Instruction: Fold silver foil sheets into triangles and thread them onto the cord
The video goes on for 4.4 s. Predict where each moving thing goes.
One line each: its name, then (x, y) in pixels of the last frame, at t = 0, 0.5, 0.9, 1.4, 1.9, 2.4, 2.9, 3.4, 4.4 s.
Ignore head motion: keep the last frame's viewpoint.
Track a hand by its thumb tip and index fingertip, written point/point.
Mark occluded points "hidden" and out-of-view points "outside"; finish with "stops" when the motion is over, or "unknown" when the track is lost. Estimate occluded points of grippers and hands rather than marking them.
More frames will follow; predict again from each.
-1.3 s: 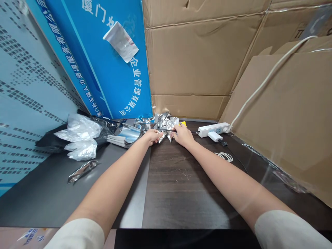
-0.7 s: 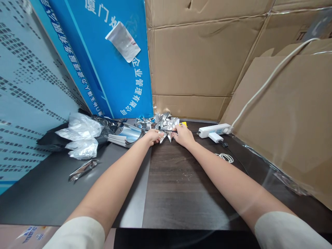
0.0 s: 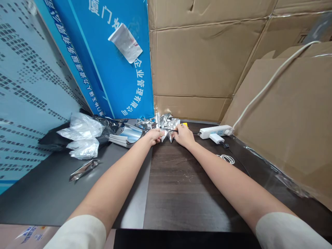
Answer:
left hand: (166, 130)/(165, 132) (167, 132)/(167, 134) (168, 132)/(167, 134) (169, 134)/(166, 132) (167, 134)/(166, 135) (167, 132)/(166, 135) (163, 127)/(163, 130) (163, 126)/(163, 127) (171, 124)/(168, 121)
right hand: (175, 132)/(175, 130) (175, 132)/(175, 130) (174, 133)/(175, 131) (174, 133)/(174, 132) (173, 133)/(171, 132) (171, 137)/(171, 137) (169, 140)/(169, 134) (168, 139)/(172, 126) (166, 138)/(170, 125)

